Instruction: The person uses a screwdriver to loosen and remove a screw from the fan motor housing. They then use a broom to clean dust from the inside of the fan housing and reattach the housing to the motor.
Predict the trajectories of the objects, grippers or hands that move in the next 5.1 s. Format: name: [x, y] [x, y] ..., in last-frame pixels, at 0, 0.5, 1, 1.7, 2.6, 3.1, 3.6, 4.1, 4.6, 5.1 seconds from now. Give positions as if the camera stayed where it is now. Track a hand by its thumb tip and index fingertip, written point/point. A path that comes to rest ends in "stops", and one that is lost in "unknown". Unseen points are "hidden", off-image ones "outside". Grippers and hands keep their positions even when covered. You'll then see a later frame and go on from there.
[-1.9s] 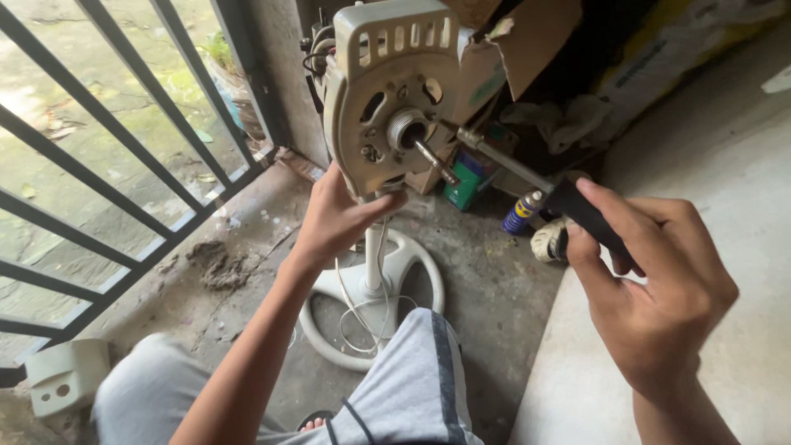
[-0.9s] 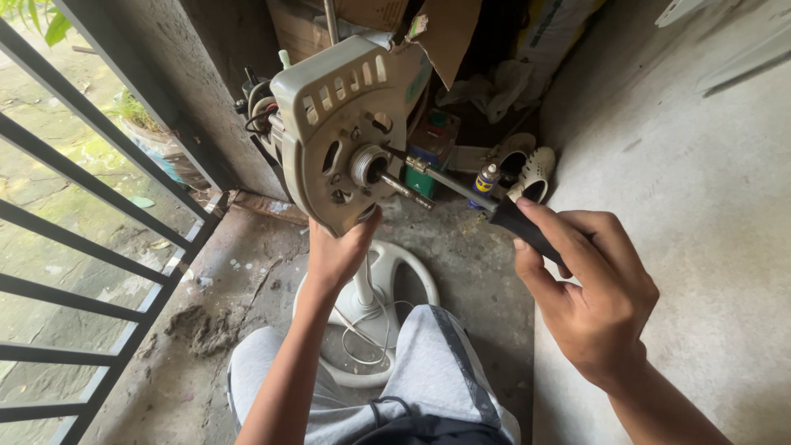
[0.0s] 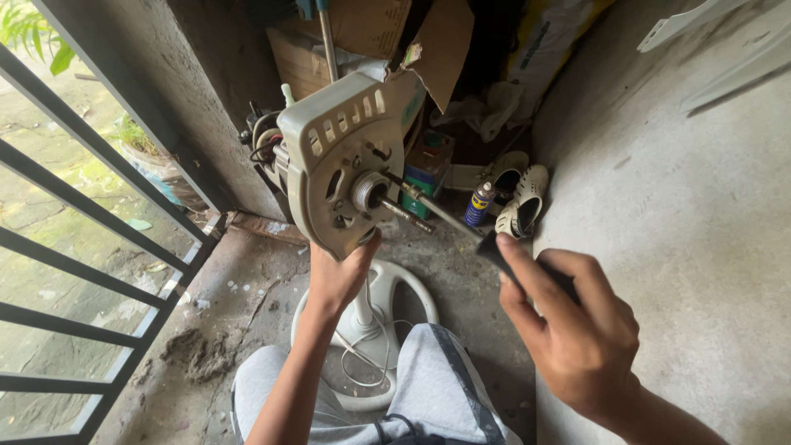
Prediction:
black-handled screwdriver: [482, 241] [486, 230] [480, 228] [480, 227] [472, 216] [464, 221] [462, 216] [472, 212] [474, 193] [469, 237]
white pedestal fan with exposed motor: [349, 171] [330, 168] [322, 175] [327, 173] [331, 165] stops
left hand: [376, 237]/[368, 221] [372, 234]/[367, 228] [370, 231]/[367, 227] [370, 233]/[368, 227] [427, 200]/[446, 184] [414, 200]/[428, 178] [413, 203]/[422, 179] [422, 203]/[426, 185] [428, 189]/[435, 173] [427, 215]/[442, 211]
right hand: [503, 273]/[507, 239] [507, 262]/[516, 239] [494, 256]/[522, 227] [495, 259]/[516, 240] [492, 251]/[509, 225] [482, 260]/[502, 228] [487, 244]/[496, 221] [511, 234]/[502, 204] [497, 215]/[499, 194] [498, 292]/[509, 239]

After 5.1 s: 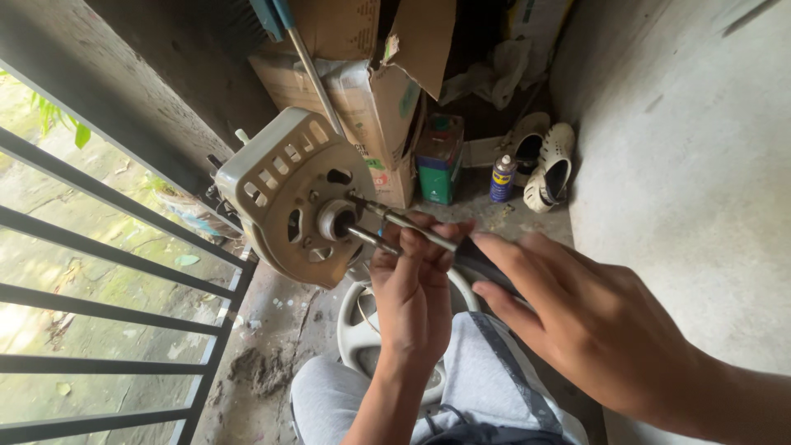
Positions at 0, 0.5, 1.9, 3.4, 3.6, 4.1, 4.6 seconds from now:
black-handled screwdriver: [455, 247] [489, 291] [454, 297] [458, 302] [460, 303] [453, 298] [448, 289]
left hand: [410, 230]/[426, 222] [427, 300]/[448, 275] [414, 279]/[425, 274] [418, 281]/[429, 275] [418, 282]/[431, 274] [413, 278]/[432, 256] [397, 278]/[418, 261]
right hand: [492, 301]/[493, 245] [518, 317]/[515, 280] [470, 333]/[478, 299] [475, 337]/[478, 303] [474, 337]/[480, 303] [470, 336]/[472, 303] [479, 319]/[487, 287]

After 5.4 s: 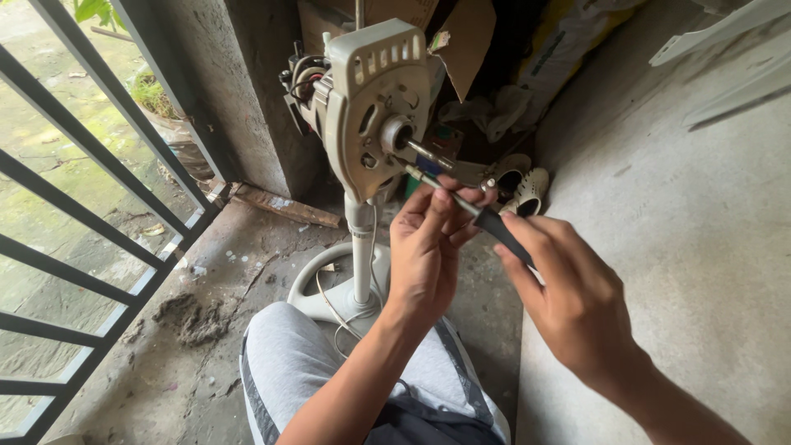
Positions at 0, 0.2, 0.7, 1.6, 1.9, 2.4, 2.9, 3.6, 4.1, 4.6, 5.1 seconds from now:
black-handled screwdriver: [476, 213] [479, 205] [484, 216] [442, 253] [459, 227] [482, 203] [475, 207] [480, 203] [471, 203] [478, 203] [464, 207]
white pedestal fan with exposed motor: [373, 114] [373, 114] [376, 115] [358, 126] [342, 125] [335, 126] [323, 120] [343, 109] [342, 108] [351, 114] [356, 107]
left hand: [438, 187]/[452, 183] [441, 202]/[455, 200] [385, 213]/[345, 151] [350, 187]/[336, 178] [365, 195]/[350, 193] [368, 194]/[347, 194] [367, 191]/[340, 189] [376, 194]/[347, 195] [369, 189]/[343, 192] [374, 197]/[354, 199] [366, 194]/[346, 205]
right hand: [498, 253]/[511, 217] [501, 232]/[510, 209] [491, 243]/[510, 221] [438, 287]/[467, 272] [462, 256]/[488, 237] [497, 203]/[487, 237] [477, 223]/[496, 207] [476, 216]/[506, 202] [478, 246]/[494, 231] [496, 203]/[491, 237] [473, 220]/[502, 222]

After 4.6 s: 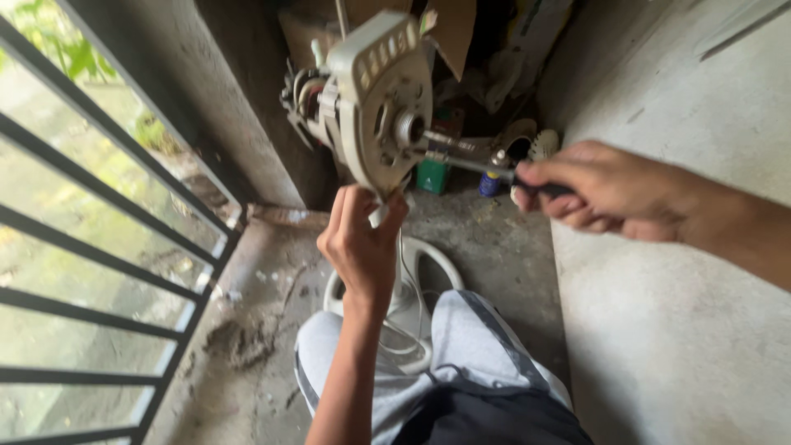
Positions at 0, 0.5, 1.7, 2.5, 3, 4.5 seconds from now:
black-handled screwdriver: [501, 173] [490, 179] [513, 160] [505, 165] [518, 165] [506, 144]
white pedestal fan with exposed motor: [373, 109] [367, 103] [377, 96] [375, 97] [379, 98] [375, 89]
left hand: [396, 188]/[378, 193] [388, 186]/[371, 201] [396, 181]/[371, 178] [394, 183]/[370, 188] stops
right hand: [520, 170]/[520, 204] [502, 191]/[529, 187] [530, 186]/[550, 173] [509, 183]/[535, 175] [533, 191]/[557, 182] [509, 163]/[524, 201]

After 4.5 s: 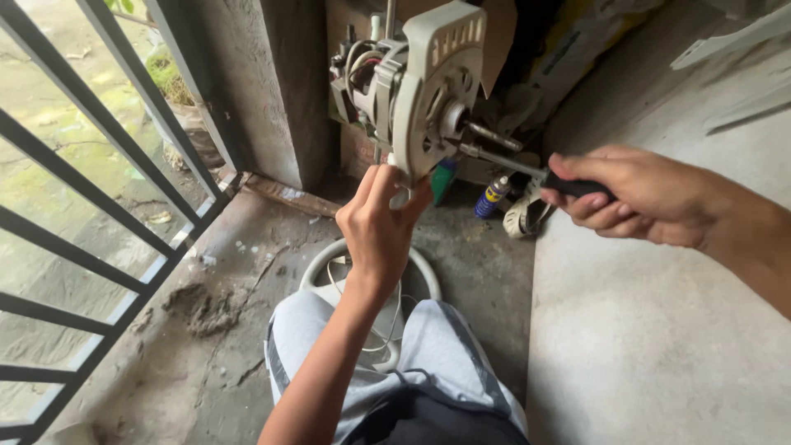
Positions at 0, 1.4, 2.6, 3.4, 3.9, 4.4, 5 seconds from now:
black-handled screwdriver: [534, 173] [512, 204] [516, 216] [562, 222] [567, 175] stops
white pedestal fan with exposed motor: [423, 96] [411, 109] [409, 115] [416, 112] stops
right hand: [534, 191]/[540, 232] [521, 212]/[528, 243] [519, 239]/[522, 243] [594, 246]/[587, 250] [579, 203]/[591, 173] [573, 199]/[586, 170] [569, 204]/[586, 174]

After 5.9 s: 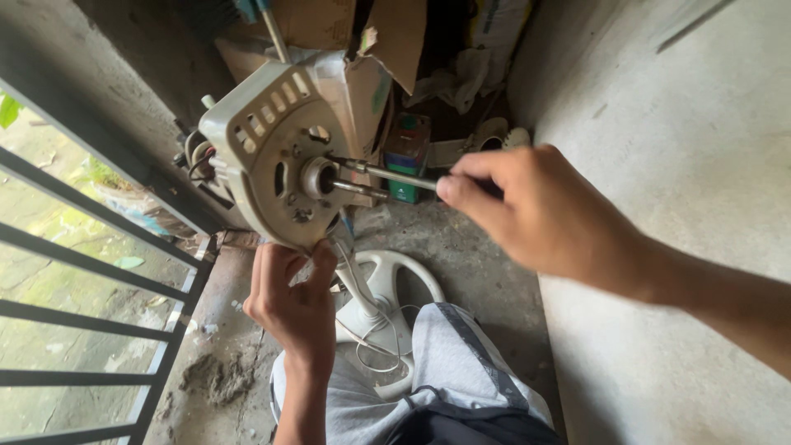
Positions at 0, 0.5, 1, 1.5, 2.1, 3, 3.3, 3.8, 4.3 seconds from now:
black-handled screwdriver: [433, 185] [422, 189] [434, 173] [505, 262] [395, 352] outside outside outside outside
white pedestal fan with exposed motor: [274, 158] [256, 168] [252, 174] [257, 181] [325, 306] stops
left hand: [321, 240]/[309, 240] [316, 246]/[305, 245] [312, 246]/[305, 246] [309, 249]/[296, 239] [280, 302]/[248, 296] outside outside outside outside
right hand: [440, 198]/[456, 220] [438, 203]/[443, 166] [426, 198]/[446, 211] [507, 288]/[508, 284] [403, 339]/[393, 326] outside outside outside outside

